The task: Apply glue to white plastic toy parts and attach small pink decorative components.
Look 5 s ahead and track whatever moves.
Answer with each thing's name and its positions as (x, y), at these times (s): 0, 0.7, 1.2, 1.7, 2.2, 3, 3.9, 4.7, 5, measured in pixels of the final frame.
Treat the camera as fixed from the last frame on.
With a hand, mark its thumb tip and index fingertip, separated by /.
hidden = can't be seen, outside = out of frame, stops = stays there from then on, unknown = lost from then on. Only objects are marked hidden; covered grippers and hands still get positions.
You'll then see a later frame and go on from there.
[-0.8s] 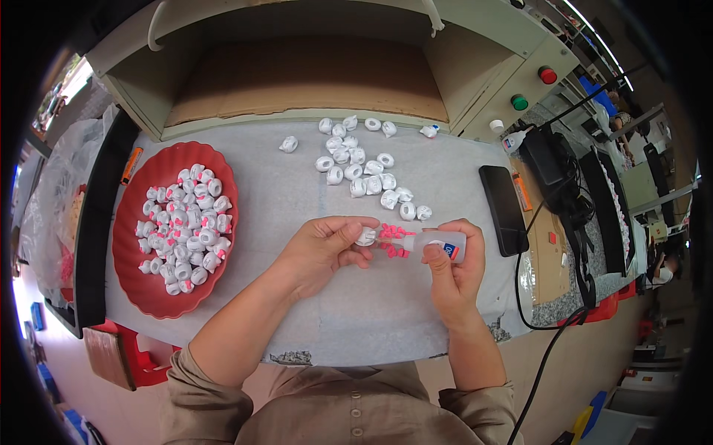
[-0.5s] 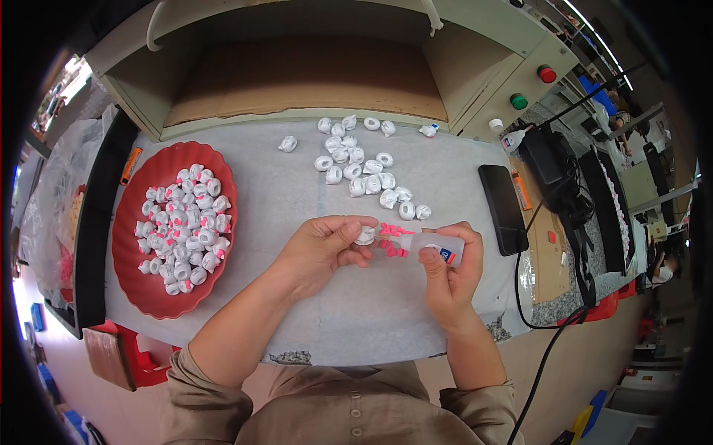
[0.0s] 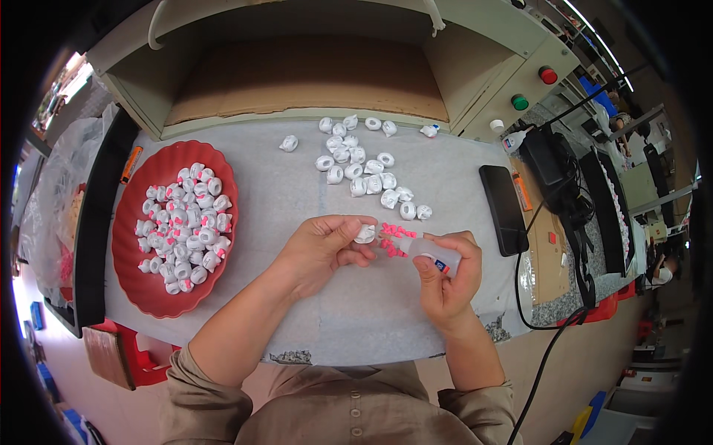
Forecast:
translucent glue bottle with blue label: (435, 256) (443, 246) (440, 244) (444, 243) (445, 243) (430, 258) (422, 248) stops
left hand: (356, 217)/(374, 226) (357, 219)/(375, 226) (360, 222)/(376, 225) (359, 221)/(376, 226) (358, 220)/(375, 226) (348, 208)/(369, 213) (370, 233)/(388, 233) (381, 239)/(392, 237) (379, 239)/(388, 236)
right hand: (414, 258)/(437, 239) (432, 244)/(446, 228) (429, 242)/(442, 227) (434, 241)/(446, 227) (434, 240)/(447, 226) (412, 258)/(412, 246) (387, 244)/(393, 236) (389, 245)/(388, 242) (384, 244)/(388, 243)

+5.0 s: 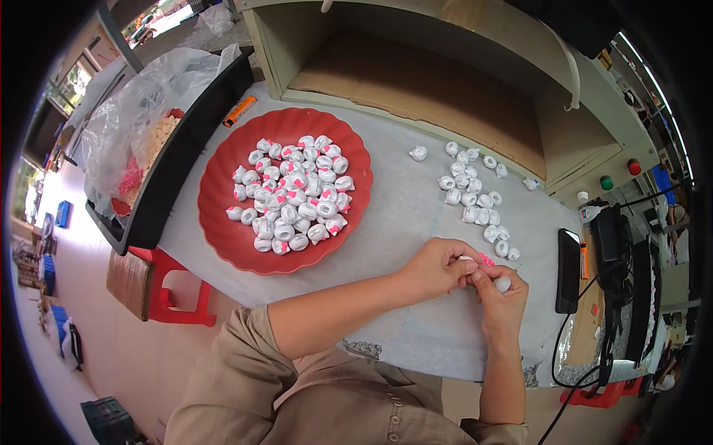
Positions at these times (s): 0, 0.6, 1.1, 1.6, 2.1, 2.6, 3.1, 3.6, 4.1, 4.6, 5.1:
translucent glue bottle with blue label: (501, 284) (519, 280) (513, 274) (535, 277) (525, 289) (526, 290) (521, 293) (517, 299) (520, 298) (526, 288) (526, 286)
white plastic toy part: (467, 260) (395, 179) hidden hidden hidden hidden hidden hidden hidden hidden hidden
white plastic toy part: (452, 197) (452, 197) (462, 220) (471, 247) (470, 257) stops
left hand: (474, 264)/(480, 264) (399, 191)/(399, 175) (449, 196)/(446, 180) (461, 239)/(470, 230) (459, 250)/(467, 244) stops
right hand: (476, 270)/(478, 270) (497, 263)/(498, 265) (516, 262)/(515, 254) (527, 275)/(536, 262) (515, 286)/(528, 276) (515, 286)/(528, 277) (503, 289)/(525, 279) (493, 295)/(525, 285) (498, 293)/(528, 284) (517, 282)/(528, 275) (521, 279)/(527, 274)

